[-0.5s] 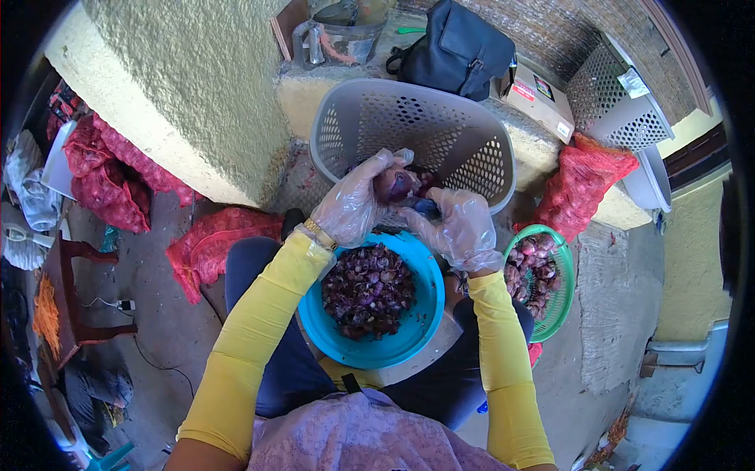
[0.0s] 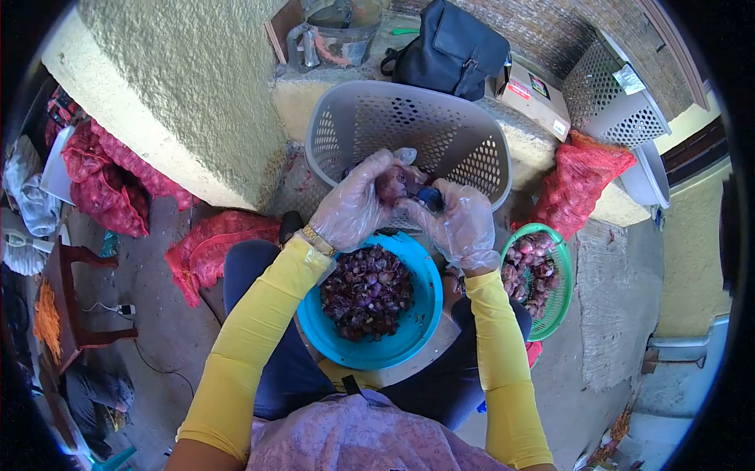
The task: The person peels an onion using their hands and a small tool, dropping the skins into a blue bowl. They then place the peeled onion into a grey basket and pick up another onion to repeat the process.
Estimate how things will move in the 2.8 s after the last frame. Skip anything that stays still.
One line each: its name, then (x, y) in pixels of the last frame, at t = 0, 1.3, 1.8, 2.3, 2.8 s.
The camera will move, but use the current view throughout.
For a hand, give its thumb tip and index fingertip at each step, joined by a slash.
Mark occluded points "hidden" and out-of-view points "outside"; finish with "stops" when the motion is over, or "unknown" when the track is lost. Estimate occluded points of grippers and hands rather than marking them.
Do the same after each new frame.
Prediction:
small blue-handled knife: (427, 198) (420, 201) (422, 203) (423, 200) (408, 219)
left hand: (383, 157)/(411, 156) (382, 157)/(407, 149) (368, 142)/(399, 146) (377, 151)/(412, 168) (372, 150)/(407, 164)
right hand: (403, 210)/(430, 198) (400, 206)/(413, 209) (395, 222)/(420, 204) (401, 213)/(420, 191) (387, 236)/(414, 214)

